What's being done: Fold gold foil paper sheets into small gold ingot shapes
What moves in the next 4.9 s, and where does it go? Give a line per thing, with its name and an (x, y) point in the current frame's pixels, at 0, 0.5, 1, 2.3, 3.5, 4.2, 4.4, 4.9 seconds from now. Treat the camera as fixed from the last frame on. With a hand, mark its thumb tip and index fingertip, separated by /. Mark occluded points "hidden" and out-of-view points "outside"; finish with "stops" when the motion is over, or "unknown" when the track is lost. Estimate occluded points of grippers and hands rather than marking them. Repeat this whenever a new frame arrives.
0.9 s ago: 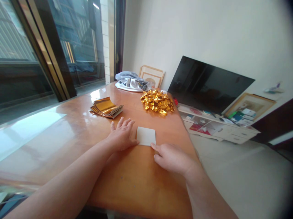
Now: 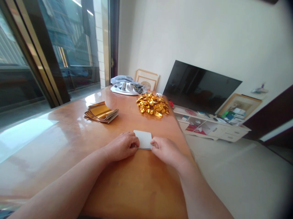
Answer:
gold foil paper sheet with white back: (143, 140) (143, 139) (145, 134) (143, 137) (141, 138) stops
left hand: (136, 147)/(137, 149) (136, 146)/(138, 147) (138, 131)/(135, 127) (136, 141)/(137, 144) (134, 140)/(134, 141) (132, 142)/(133, 142) stops
right hand: (153, 148)/(152, 147) (152, 145)/(154, 148) (154, 135)/(156, 139) (150, 144)/(148, 142) stops

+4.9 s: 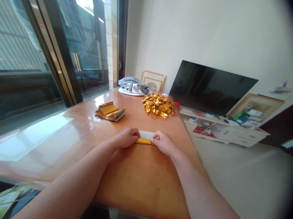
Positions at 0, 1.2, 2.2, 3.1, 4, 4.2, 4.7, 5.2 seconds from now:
left hand: (137, 139)/(139, 140) (138, 141)/(141, 140) (146, 147)/(149, 150) (142, 147)/(144, 149) (141, 147)/(145, 149) (140, 146)/(143, 148) unknown
right hand: (153, 141)/(154, 140) (153, 143)/(154, 140) (153, 144)/(154, 140) (154, 153)/(153, 150) (153, 150)/(149, 151) (152, 150)/(150, 152) (150, 152)/(151, 153) (149, 148)/(150, 153)

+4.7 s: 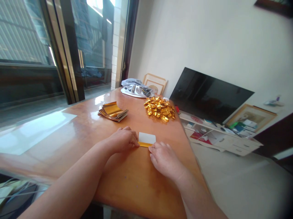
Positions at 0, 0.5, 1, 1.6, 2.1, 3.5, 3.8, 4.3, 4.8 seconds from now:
gold foil paper sheet with white back: (146, 140) (146, 140) (146, 140) (149, 138) (148, 136) (140, 149) (139, 148) (139, 148) (141, 143)
right hand: (151, 154)/(151, 155) (151, 150)/(151, 155) (155, 142)/(153, 143) (154, 143)/(154, 144) (149, 141)/(150, 142) (150, 155)/(146, 156) (150, 154)/(147, 156) (150, 155)/(147, 155) (149, 145)/(151, 152)

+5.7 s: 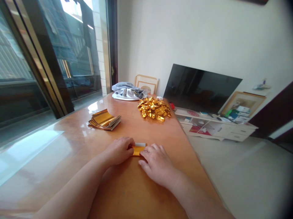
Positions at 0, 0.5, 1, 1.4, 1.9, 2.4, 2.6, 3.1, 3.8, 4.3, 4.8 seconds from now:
left hand: (131, 150)/(133, 149) (128, 151)/(131, 151) (126, 153)/(129, 151) (129, 149)/(128, 151) (123, 148)/(126, 150) (130, 149)/(128, 148) (131, 148)/(134, 151) (135, 151)/(136, 152) (135, 152)/(135, 152) (135, 152)/(135, 152) (140, 155)/(135, 152)
right hand: (140, 162)/(142, 158) (142, 164)/(142, 159) (142, 165)/(141, 158) (140, 167)/(140, 156) (139, 168)/(140, 154) (139, 169)/(140, 154) (139, 170)/(140, 154) (139, 171)/(141, 153) (142, 173)/(146, 154) (147, 167)/(147, 164) (148, 169)/(146, 163)

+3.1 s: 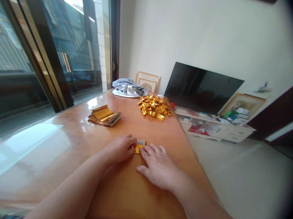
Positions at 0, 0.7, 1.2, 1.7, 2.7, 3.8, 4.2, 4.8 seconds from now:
left hand: (134, 148)/(135, 149) (134, 149)/(134, 149) (135, 149)/(134, 149) (139, 152)/(134, 149) (123, 152)/(131, 149) (126, 146)/(126, 142) (127, 146)/(126, 143) (132, 145)/(130, 142)
right hand: (137, 168)/(140, 150) (141, 169)/(145, 151) (146, 164)/(146, 161) (146, 166)/(145, 160) (146, 163)/(147, 163) (146, 153)/(148, 159) (146, 147)/(146, 146) (149, 141)/(149, 142)

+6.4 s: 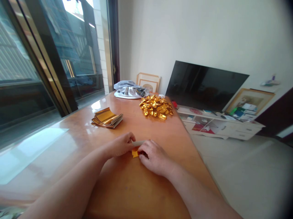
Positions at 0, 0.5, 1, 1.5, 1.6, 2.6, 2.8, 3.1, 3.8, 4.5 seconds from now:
left hand: (138, 146)/(135, 143) (138, 145)/(135, 142) (139, 145)/(136, 142) (131, 145)/(133, 140) (129, 145)/(131, 143) (133, 149)/(132, 151) (133, 148)/(131, 150) (133, 148)/(131, 150) (134, 148)/(131, 150) (132, 144)/(131, 150)
right hand: (143, 155)/(139, 154) (135, 160)/(138, 153) (137, 157)/(138, 154) (140, 152)/(140, 156) (140, 152)/(140, 156) (142, 150)/(142, 151) (143, 151)/(142, 151) (144, 154)/(139, 155) (144, 156)/(138, 156) (143, 156)/(136, 154)

